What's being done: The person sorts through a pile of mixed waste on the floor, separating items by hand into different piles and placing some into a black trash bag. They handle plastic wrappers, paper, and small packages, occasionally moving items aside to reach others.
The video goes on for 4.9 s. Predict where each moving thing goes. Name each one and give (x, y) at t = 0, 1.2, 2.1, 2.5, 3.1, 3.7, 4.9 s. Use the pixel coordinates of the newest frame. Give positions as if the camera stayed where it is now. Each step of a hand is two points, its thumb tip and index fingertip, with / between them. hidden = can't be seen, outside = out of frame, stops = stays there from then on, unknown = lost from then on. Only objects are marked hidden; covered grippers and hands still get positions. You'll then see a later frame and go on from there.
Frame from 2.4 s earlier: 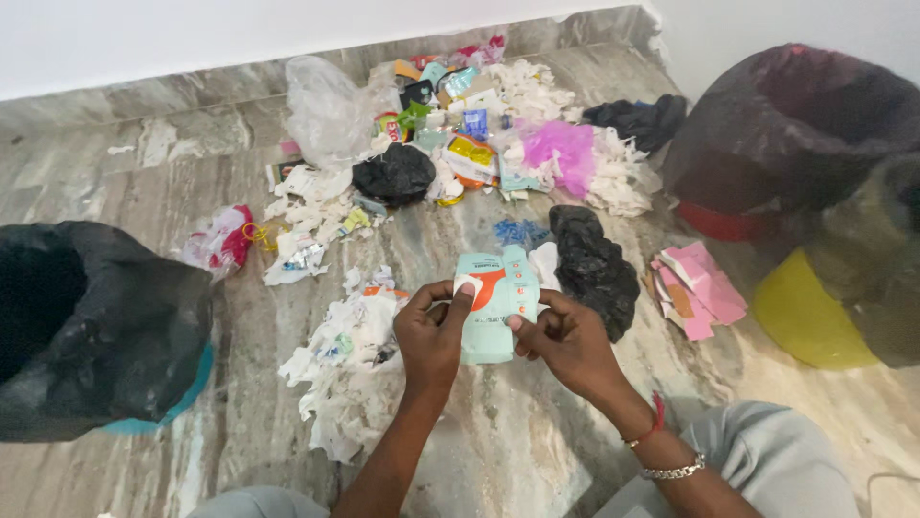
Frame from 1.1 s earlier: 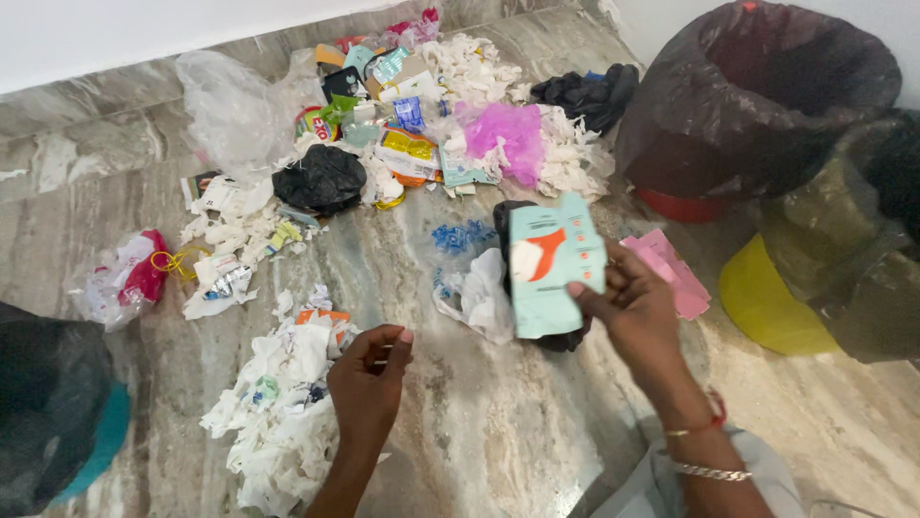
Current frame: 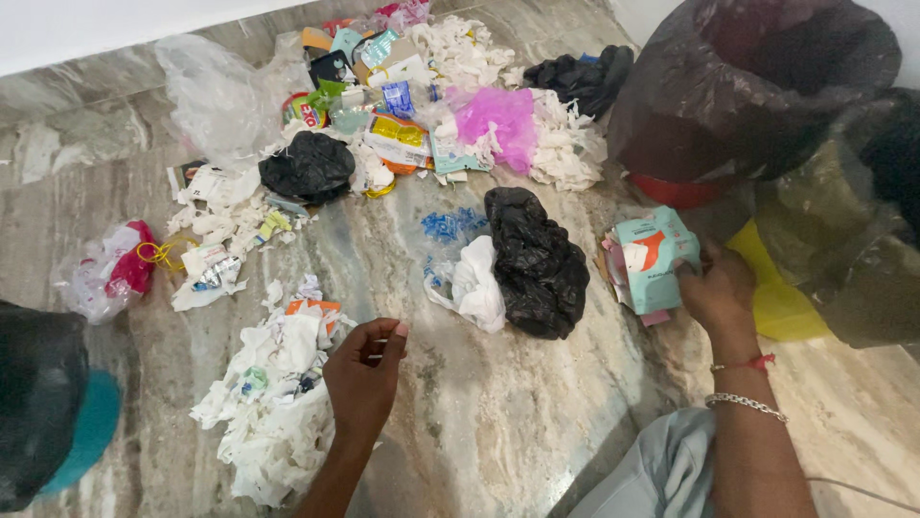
flattened teal carton with orange print: (657, 259) (642, 239) (624, 248) (622, 248) (641, 270) (629, 268) (630, 277)
left hand: (401, 329)/(395, 327) (396, 329)/(391, 326) (392, 328)/(386, 326) (390, 327)/(386, 324) (392, 325)/(386, 322) (390, 324)/(384, 320) (382, 321)/(378, 317)
right hand: (675, 264)/(693, 243) (618, 263)/(638, 224) (589, 285)/(636, 237) (585, 283)/(634, 239) (666, 242)/(662, 227) (629, 271)/(625, 260) (604, 243)/(625, 229)

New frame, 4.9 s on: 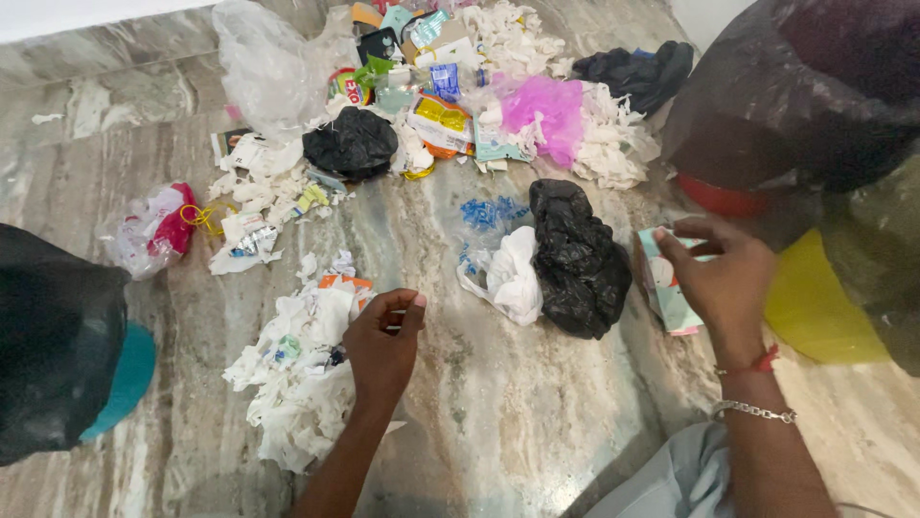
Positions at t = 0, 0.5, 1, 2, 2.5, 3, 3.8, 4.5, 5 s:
long crumpled black plastic bag: (579, 259) (550, 252) (529, 257) (531, 269) stops
crumpled white plastic bag: (509, 276) (509, 276) (479, 283) (471, 289) stops
clear plastic wrapper with blue print: (492, 214) (492, 214) (453, 224) stops
small silver foil and white wrapper: (249, 246) (249, 246) (249, 246) (249, 246) (249, 246) (249, 246) (241, 246) (234, 246) (269, 262)
left hand: (419, 301)/(414, 298) (424, 300)/(419, 298) (421, 295)/(415, 294) (329, 284)/(327, 278) (184, 279)/(193, 276) (110, 268)/(150, 266) (210, 247)/(213, 240) (214, 272)/(188, 241) (266, 284)/(248, 265)
right hand: (655, 242)/(677, 229) (523, 287)/(564, 220) (507, 287)/(551, 215) (563, 261)/(564, 253) (573, 253)/(561, 265) (538, 264)/(534, 274) (371, 262)/(368, 236) (390, 268)/(388, 261) (387, 264)/(386, 262)

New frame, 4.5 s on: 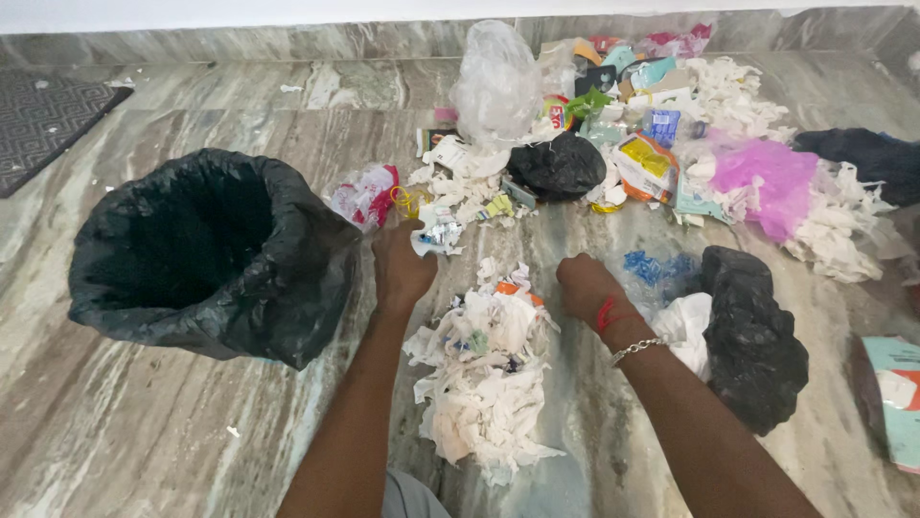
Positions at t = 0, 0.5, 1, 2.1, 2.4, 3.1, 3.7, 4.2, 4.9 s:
small silver foil and white wrapper: (437, 235) (450, 255) (454, 247) (518, 269) (517, 270) (527, 269) (500, 318) (502, 312) (498, 308)
left hand: (431, 254)/(419, 222) (454, 275)/(443, 254) (448, 251)/(437, 239) (501, 284)/(490, 250) (498, 280)/(488, 249) (483, 277)/(474, 244) (488, 304)/(479, 267) (499, 330)/(494, 293) (492, 283)/(477, 250)
right hand: (571, 293)/(568, 285) (569, 288)/(565, 286) (570, 288)/(568, 288) (538, 270)/(540, 255) (548, 279)/(554, 266) (571, 283)/(576, 272) (517, 370)/(511, 355) (552, 374)/(546, 348) (514, 259)/(516, 268)

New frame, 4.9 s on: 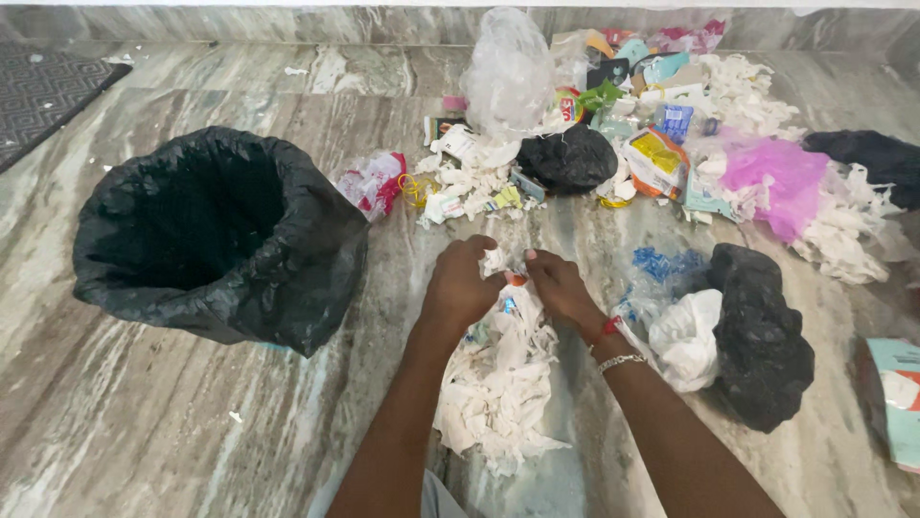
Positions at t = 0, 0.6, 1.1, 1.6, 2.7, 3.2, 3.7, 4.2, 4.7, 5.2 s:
white paper scrap with red print: (441, 206) (441, 206) (441, 206) (441, 206) (442, 199) (437, 218) (443, 257) (572, 302) (574, 324) (582, 327)
left hand: (506, 278)/(491, 245) (442, 265)/(436, 240) (449, 267)/(445, 234) (454, 244)/(451, 223) (436, 227)/(439, 204) (435, 228)/(427, 220) (434, 267)/(432, 265) (538, 310)/(547, 298) (554, 323)/(562, 317) (560, 341)/(556, 298)
right hand: (527, 255)/(527, 264) (504, 248)/(507, 267) (552, 313)/(560, 276) (554, 317)/(561, 279) (553, 314)/(560, 277) (557, 314)/(561, 276) (569, 297)/(575, 266) (620, 312)/(597, 296) (591, 323)/(599, 298) (608, 340)/(609, 326)

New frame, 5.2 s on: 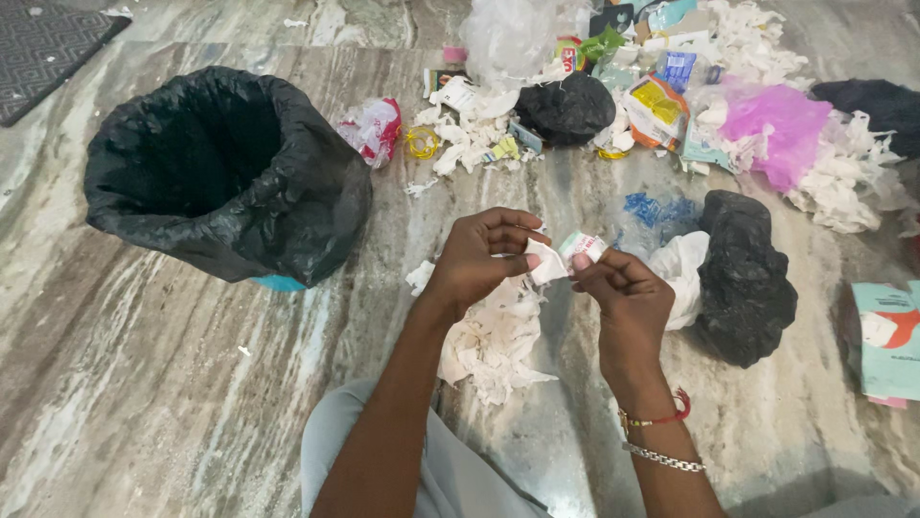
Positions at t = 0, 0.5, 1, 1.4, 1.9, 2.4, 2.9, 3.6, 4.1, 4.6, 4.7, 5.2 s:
white paper scrap with red print: (562, 256) (573, 259) (548, 270) (538, 263) (473, 260) (462, 270) hidden hidden hidden hidden hidden hidden
pink and white printed plastic bag: (371, 131) (371, 131) (371, 131) (371, 131) (371, 131) (371, 131) (371, 131) (364, 127) (353, 99) (471, 128) (504, 146) (671, 236)
left hand: (538, 264)/(537, 226) (544, 261)/(550, 230) (554, 264)/(558, 242) (545, 256)/(545, 234) (477, 265)/(470, 240) (457, 294)/(462, 269) (445, 216)/(433, 199) (389, 190)/(383, 161) (403, 172)/(368, 136) (450, 169)/(428, 165) (468, 184)/(450, 172) (593, 224)/(582, 198)
right hand: (582, 261)/(586, 250) (596, 265)/(607, 250) (573, 273)/(578, 259) (560, 277)/(556, 247) (520, 291)/(524, 260) (543, 285)/(545, 269) (547, 225)/(550, 212) (547, 226)/(543, 222) (538, 233)/(546, 211) (609, 205)/(614, 184) (637, 218)/(642, 200) (747, 277)/(763, 242)

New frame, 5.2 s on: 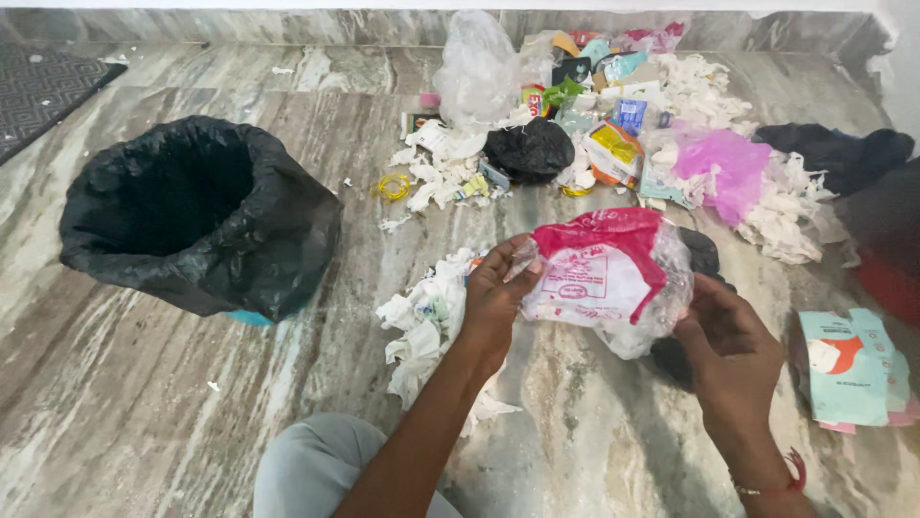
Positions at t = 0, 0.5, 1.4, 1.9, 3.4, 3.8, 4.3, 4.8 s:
long crumpled black plastic bag: (693, 262) (693, 262) (693, 262) (693, 262) (693, 262) (693, 262) (693, 262) (689, 363)
crumpled white plastic bag: (620, 307) (620, 307) (620, 307) (620, 307) (620, 307) (620, 307) (620, 307) (633, 373)
clear plastic wrapper with blue print: (616, 251) (616, 251) (616, 251) (616, 251) (616, 251) (616, 251) (616, 251) (656, 241)
pink and white printed plastic bag: (607, 276) (634, 317) (603, 333) (581, 325) (632, 331) (694, 293) (690, 292) (659, 310)
left hand: (538, 264)/(530, 238) (582, 297)/(583, 265) (606, 321)/(574, 287) (567, 304)/(558, 295) (616, 320)/(578, 290) (618, 327)/(580, 292) (626, 303)/(572, 240) (641, 338)/(626, 311)
right hand: (678, 315)/(693, 281) (677, 326)/(691, 286) (618, 349)/(602, 364) (643, 331)/(648, 331) (669, 347)/(680, 312) (727, 323)/(736, 324) (734, 314)/(770, 304) (673, 334)/(698, 311)

